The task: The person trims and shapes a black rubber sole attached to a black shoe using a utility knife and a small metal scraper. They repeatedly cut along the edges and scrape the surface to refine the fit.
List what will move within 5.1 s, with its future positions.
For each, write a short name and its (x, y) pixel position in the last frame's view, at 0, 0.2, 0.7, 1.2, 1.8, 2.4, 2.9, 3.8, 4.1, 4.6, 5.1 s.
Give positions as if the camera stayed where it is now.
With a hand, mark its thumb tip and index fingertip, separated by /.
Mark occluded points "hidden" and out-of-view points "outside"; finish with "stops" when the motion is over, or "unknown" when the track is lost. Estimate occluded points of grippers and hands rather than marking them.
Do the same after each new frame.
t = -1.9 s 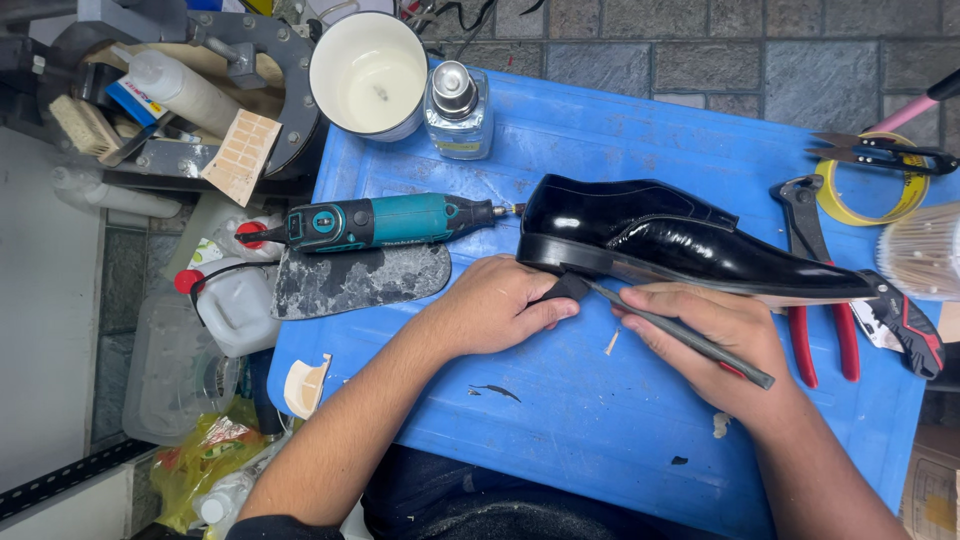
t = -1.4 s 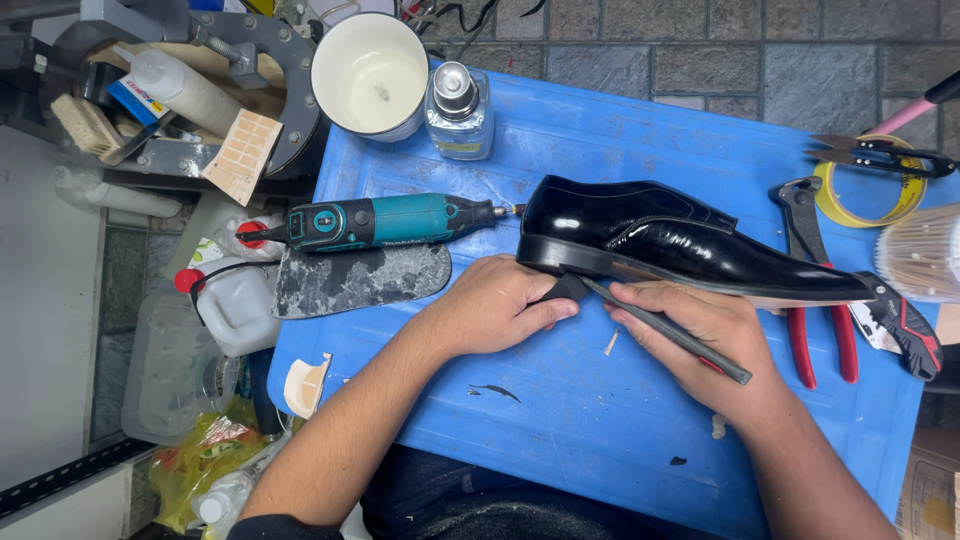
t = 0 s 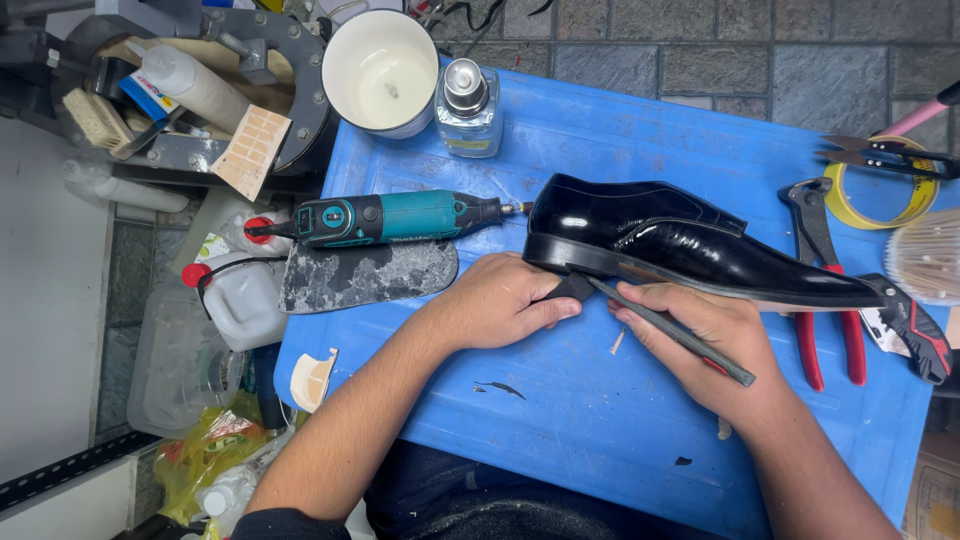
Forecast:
black leather shoe with tan sole: (690, 245) (690, 245) (690, 245) (690, 244) (692, 247) (683, 245) (684, 277) (695, 256) (682, 255) (682, 255) (667, 244)
slim grey and red utility knife: (675, 332) (678, 336) (695, 342) (670, 327) (693, 340) (723, 361) (730, 387) (655, 387) stops
left hand: (577, 311)/(545, 320) (574, 312)/(544, 319) (573, 311)/(541, 318) (575, 310)/(543, 317) (573, 313)/(537, 319) (571, 328)/(530, 313) (588, 266)/(579, 245) (588, 296)/(626, 167) (602, 298)/(620, 181) (607, 296)/(624, 188) (600, 288)/(619, 181)
right hand: (624, 323)/(624, 290) (628, 326)/(630, 295) (640, 329)/(641, 297) (624, 319)/(619, 287) (641, 324)/(639, 297) (672, 350)/(664, 325) (668, 392)/(673, 353) (604, 225)/(626, 191) (600, 241)/(629, 208) (618, 244)/(617, 244) (607, 263)/(616, 254)

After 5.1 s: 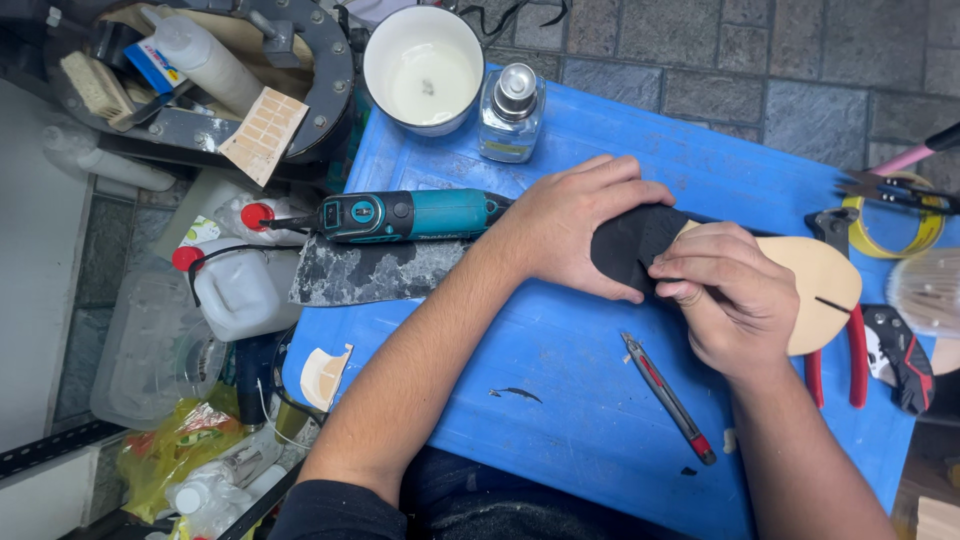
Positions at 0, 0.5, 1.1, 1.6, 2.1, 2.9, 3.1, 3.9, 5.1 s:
black leather shoe with tan sole: (713, 262) (728, 263) (725, 266) (728, 281) (740, 299) (719, 293) (698, 283) (723, 266) (715, 262)
slim grey and red utility knife: (667, 397) (667, 397) (667, 397) (667, 397) (652, 387) (747, 280) (728, 260) (724, 279) (725, 276)
left hand: (635, 300)/(668, 197) (642, 302)/(668, 198) (635, 301)/(670, 200) (653, 324)/(692, 235) (652, 310)/(686, 246) (667, 219)/(680, 199) (671, 236)/(682, 208) (678, 199)/(662, 186) (668, 194)/(656, 184)
right hand: (652, 275)/(664, 267) (664, 252)/(664, 253) (666, 291)/(663, 284) (674, 262)/(699, 244) (639, 398)/(652, 367) (731, 282)/(746, 259) (718, 259)/(728, 241) (654, 252)/(666, 235) (652, 265)/(666, 248)

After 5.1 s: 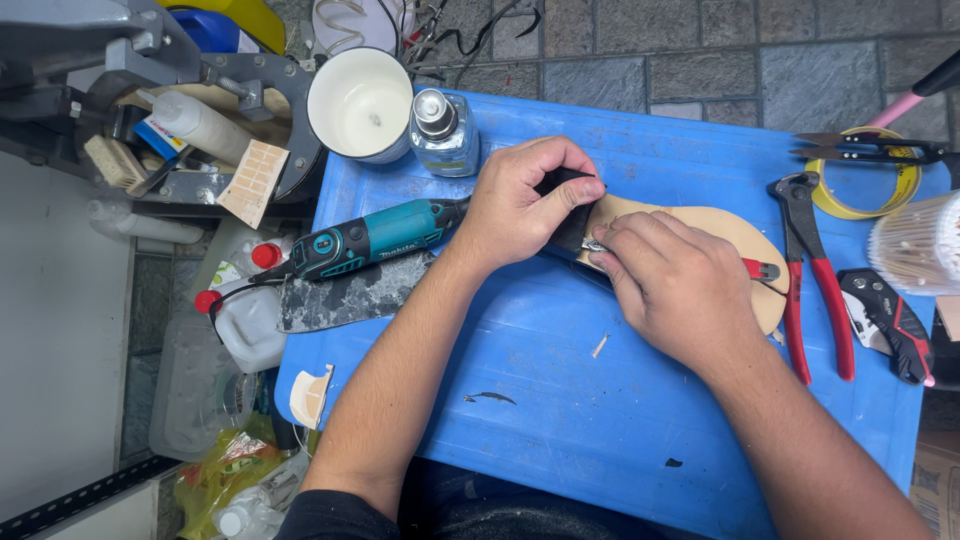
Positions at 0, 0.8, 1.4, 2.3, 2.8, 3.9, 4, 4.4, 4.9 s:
black leather shoe with tan sole: (660, 247) (652, 242) (645, 250) (641, 251) (641, 250) (621, 265) (617, 267) stops
slim grey and red utility knife: (682, 258) (681, 255) (681, 251) (668, 254) (666, 250) (664, 251) (647, 247) (682, 255) (681, 246)
left hand: (599, 188)/(590, 180) (600, 194)/(591, 186) (603, 204)/(589, 194) (602, 208)/(591, 201) (595, 203)/(588, 195) (600, 217)/(592, 208) (603, 220)/(595, 211) (613, 223)/(608, 205) (608, 213)/(603, 199)
right hand: (597, 260)/(607, 241) (599, 267)/(604, 248) (615, 250)/(617, 225) (590, 256)/(599, 238) (592, 262)/(596, 243) (621, 248)/(630, 228) (622, 246)/(631, 226) (613, 248)/(625, 234) (599, 254)/(619, 241)

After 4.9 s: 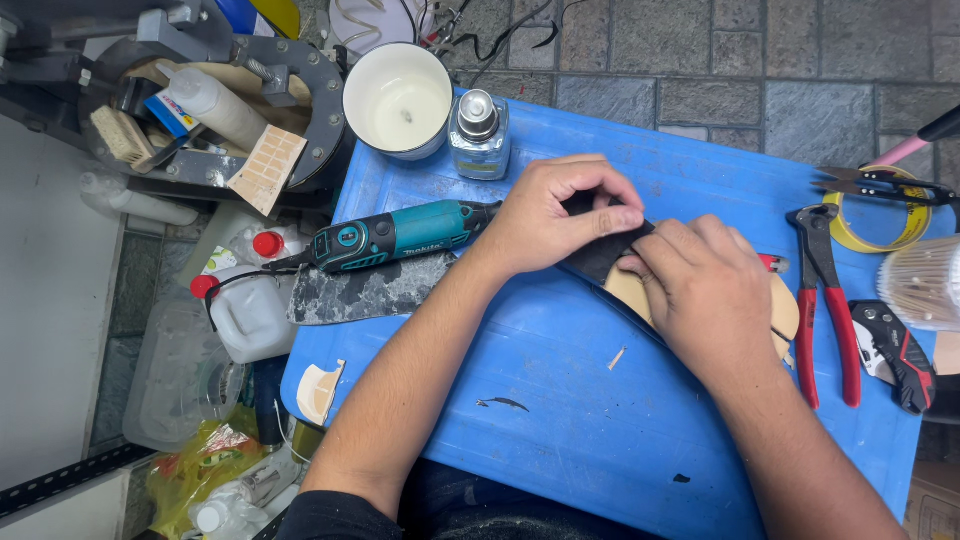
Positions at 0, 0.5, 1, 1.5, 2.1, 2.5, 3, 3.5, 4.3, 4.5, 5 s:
black leather shoe with tan sole: (638, 282) (638, 279) (636, 279) (645, 277) (666, 281) (669, 333) (654, 328) (669, 298) (671, 274) (675, 267) (693, 279)
slim grey and red utility knife: (708, 261) (709, 261) (713, 257) (717, 257) (722, 310) (715, 320) (726, 294) (761, 299) (735, 370) (779, 392) (655, 357)
left hand: (638, 225)/(633, 210) (633, 232)/(625, 223) (638, 209)/(633, 209) (630, 215)/(625, 217) (667, 271)/(613, 256) (625, 279)/(603, 267) (601, 299)/(573, 277) (608, 266)/(591, 241) (598, 281)/(576, 273) (596, 291)/(569, 278) (592, 295)/(564, 285)
right hand: (622, 264)/(643, 252) (616, 268)/(644, 262) (627, 262)/(648, 259) (633, 273)/(652, 268) (636, 298)/(654, 282) (680, 317)/(692, 307) (709, 322)/(743, 307) (733, 309)/(741, 303) (727, 363)/(728, 333) (714, 377)/(703, 330) (602, 321)/(623, 303)

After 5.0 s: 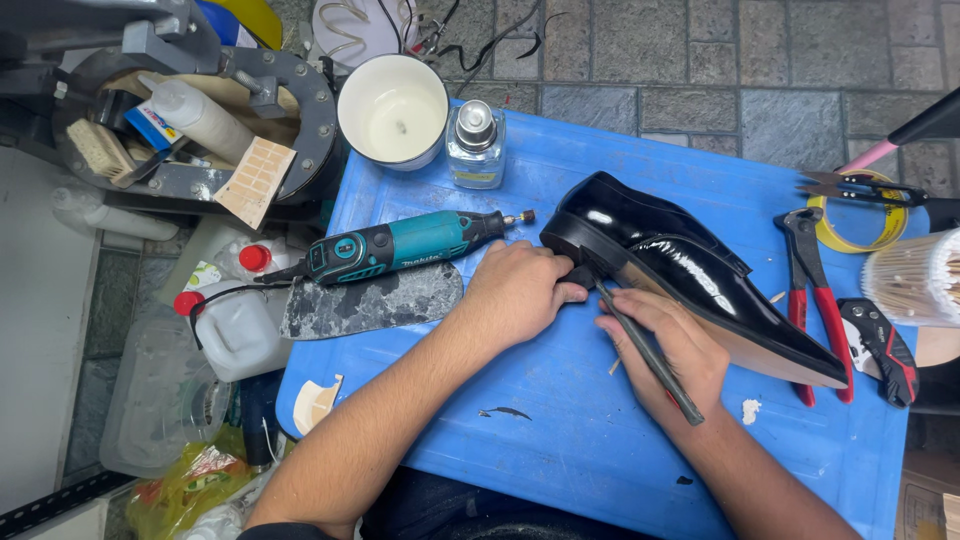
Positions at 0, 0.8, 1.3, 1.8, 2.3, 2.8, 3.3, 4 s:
slim grey and red utility knife: (651, 354) (639, 336) (644, 344) (643, 333) (645, 340) (649, 339) (643, 336) (703, 368)
right hand: (597, 320)/(619, 302) (596, 304)/(606, 294) (600, 309)/(614, 307) (594, 305)/(610, 297) (600, 309)/(617, 305) (600, 309)/(616, 301) (598, 305)/(614, 299) (647, 327)/(660, 312)

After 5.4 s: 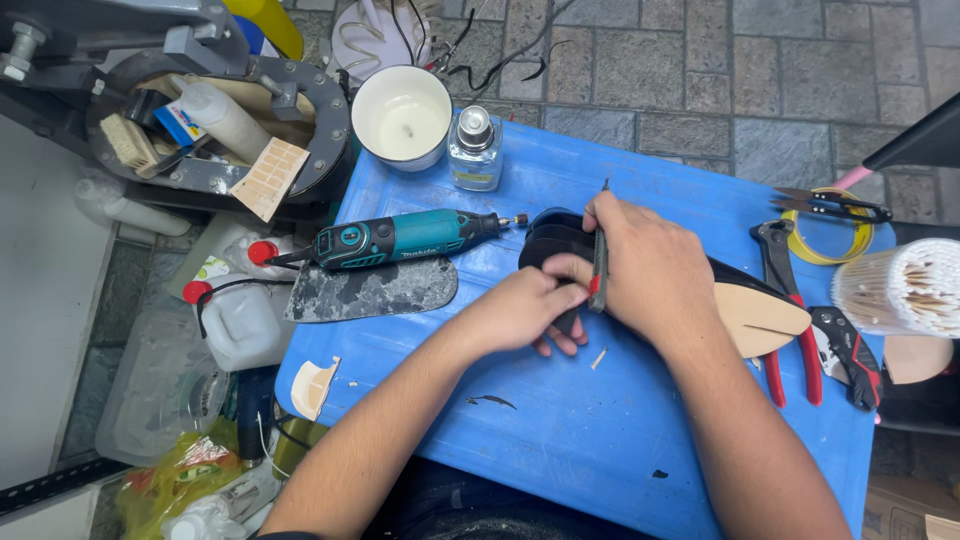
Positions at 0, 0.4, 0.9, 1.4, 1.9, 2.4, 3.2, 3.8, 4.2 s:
black leather shoe with tan sole: (667, 285) (665, 280) (667, 270) (663, 273) (665, 270) (671, 265) (672, 260) (656, 251) (659, 243)
slim grey and red utility knife: (600, 255) (624, 232) (638, 215) (642, 204) (664, 197) (689, 194) (683, 260) (670, 256) (689, 267)
left hand: (585, 290)/(589, 313) (594, 299)/(579, 313) (604, 275)/(610, 308) (613, 291)/(613, 297) (622, 295)/(589, 299) (636, 254)/(618, 194) (629, 210)/(620, 195) (620, 203)/(601, 188) (613, 188)/(607, 184)
right hand: (546, 266)/(598, 226) (569, 232)/(612, 206) (574, 213)/(627, 200) (578, 198)/(629, 206) (601, 182)/(653, 178) (656, 158)/(682, 145) (681, 261)/(679, 246) (653, 249)/(648, 235) (615, 254)/(623, 231)

